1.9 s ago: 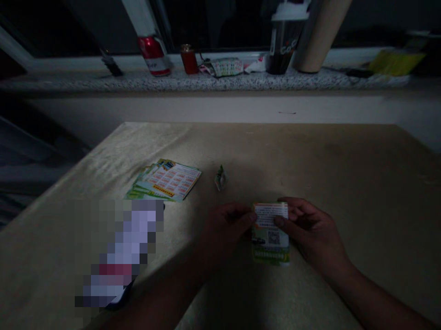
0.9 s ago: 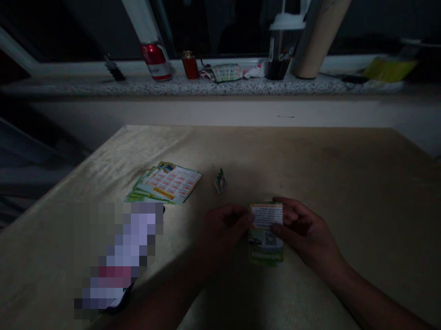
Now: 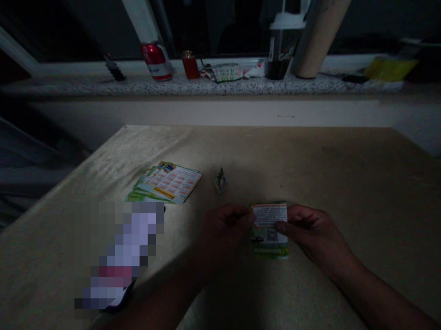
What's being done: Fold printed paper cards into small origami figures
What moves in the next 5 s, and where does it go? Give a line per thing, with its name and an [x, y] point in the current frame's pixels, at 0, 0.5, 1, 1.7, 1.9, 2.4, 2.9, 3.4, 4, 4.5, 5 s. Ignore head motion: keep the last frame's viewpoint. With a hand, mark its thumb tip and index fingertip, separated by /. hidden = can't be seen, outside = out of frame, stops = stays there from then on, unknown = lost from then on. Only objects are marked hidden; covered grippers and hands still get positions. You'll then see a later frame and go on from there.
left hand: [254, 217]/[254, 219] [254, 215]/[254, 218] [253, 214]/[252, 216] [253, 214]/[251, 217] [253, 214]/[252, 214] [250, 232]/[255, 216] [252, 232]/[256, 215] [254, 232]/[256, 215] [254, 232]/[256, 216] [241, 221]/[244, 208] [241, 222]/[245, 212]
right hand: [276, 227]/[274, 220] [276, 225]/[272, 217] [275, 224]/[271, 216] [268, 222]/[274, 198] [269, 221]/[273, 198] [269, 220]/[272, 199] stops

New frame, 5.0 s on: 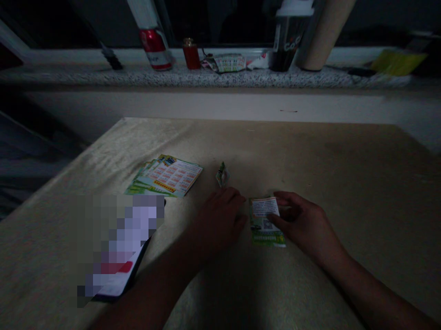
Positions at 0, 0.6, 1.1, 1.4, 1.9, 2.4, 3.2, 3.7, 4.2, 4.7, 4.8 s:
left hand: [243, 216]/[246, 206] [251, 231]/[248, 207] [250, 231]/[249, 207] [251, 231]/[249, 207] [252, 230]/[250, 207] [252, 230]/[250, 207] [252, 230]/[254, 212] stops
right hand: [270, 214]/[271, 195] [270, 214]/[271, 196] [270, 215]/[270, 196] [270, 214]/[270, 196] [270, 214]/[270, 196] [270, 214]/[270, 195] [269, 214]/[272, 191] [276, 212]/[276, 191] [281, 214]/[279, 206] [281, 216]/[276, 215] [280, 217]/[275, 217]

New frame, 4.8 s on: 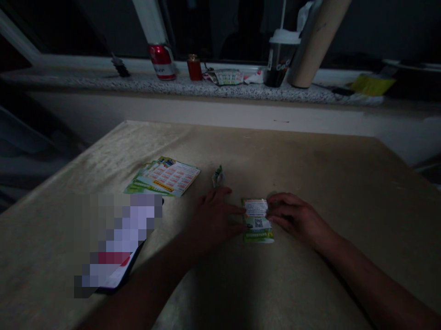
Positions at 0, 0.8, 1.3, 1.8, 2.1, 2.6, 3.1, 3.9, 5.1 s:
green and white printed paper card: [257, 221] [258, 220] [259, 219] [260, 221] [261, 221] [261, 222] [260, 223] [259, 218] [261, 238]
left hand: [244, 229]/[245, 211] [244, 227]/[244, 211] [248, 230]/[253, 219] [251, 242]/[266, 234] [255, 247]/[274, 239] [253, 250]/[273, 241] [253, 250]/[274, 242] [256, 235]/[261, 235] [255, 225]/[255, 219]
right hand: [271, 218]/[266, 218] [276, 235]/[267, 213] [269, 221]/[266, 207] [276, 233]/[274, 226] [275, 230]/[281, 228] [274, 210]/[278, 213] unknown

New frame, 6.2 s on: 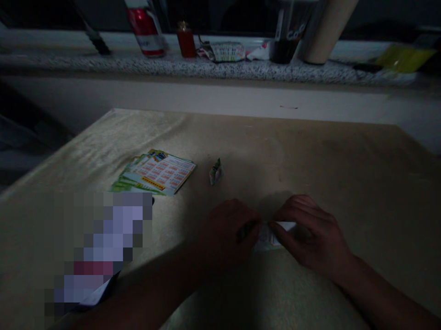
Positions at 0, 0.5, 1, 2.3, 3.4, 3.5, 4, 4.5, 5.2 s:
green and white printed paper card: [267, 235] [268, 234] [262, 222] [271, 218] [269, 218] [270, 214] [271, 219] [266, 218] [282, 230]
left hand: [259, 227]/[260, 228] [258, 228]/[259, 230] [246, 212]/[247, 208] [248, 215]/[250, 215] [258, 225]/[257, 211] [259, 226]/[257, 210] [258, 224]/[259, 212] [251, 217]/[251, 211] [263, 228]/[263, 224]
right hand: [273, 225]/[274, 227] [286, 213]/[288, 220] [284, 212]/[283, 201] [290, 213]/[288, 214] [284, 213]/[285, 216] [285, 212]/[287, 216] [283, 215]/[289, 221] [289, 223]/[288, 204] [279, 247]/[276, 227]

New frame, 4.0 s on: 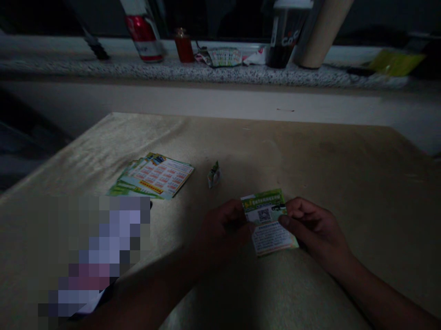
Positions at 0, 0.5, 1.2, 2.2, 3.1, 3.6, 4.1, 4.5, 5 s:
green and white printed paper card: [269, 222] [264, 221] [279, 232] [282, 258] [268, 244] [268, 246] [267, 247] stops
left hand: [256, 227]/[257, 215] [249, 220]/[249, 213] [260, 231]/[261, 227] [275, 266]/[281, 256] [258, 241]/[260, 238] [258, 242]/[261, 241] stops
right hand: [280, 218]/[286, 223] [287, 226]/[285, 207] [277, 250]/[274, 230] [282, 244]/[262, 226] [281, 243]/[275, 239] [279, 241]/[274, 238] [280, 243]/[274, 240] [280, 243]/[272, 240] [281, 243]/[270, 239]

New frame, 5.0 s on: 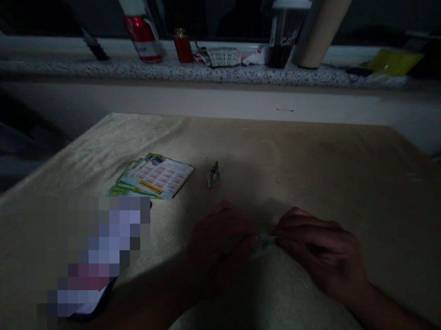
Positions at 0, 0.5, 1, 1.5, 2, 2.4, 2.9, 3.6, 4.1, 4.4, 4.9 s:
green and white printed paper card: [265, 244] [262, 246] [258, 245] [259, 242] [257, 235] [253, 232] [256, 230] [262, 234] [262, 239] [263, 237] [267, 243]
left hand: [258, 241]/[263, 241] [249, 236]/[255, 238] [247, 230]/[251, 232] [246, 225]/[247, 230] [243, 218]/[243, 223] [239, 214]/[237, 219] [239, 215]/[240, 221] [254, 236]/[259, 226] [254, 231]/[258, 234] [255, 234]/[258, 236] [262, 245]/[265, 248]
right hand: [280, 242]/[269, 238] [280, 240]/[273, 234] [278, 236]/[274, 241] [274, 236]/[274, 251] [270, 235]/[269, 247] [268, 235]/[264, 243] [268, 230]/[266, 241] [275, 238]/[266, 237] [276, 235]/[268, 239] [273, 235]/[269, 237] [272, 247]/[269, 248]

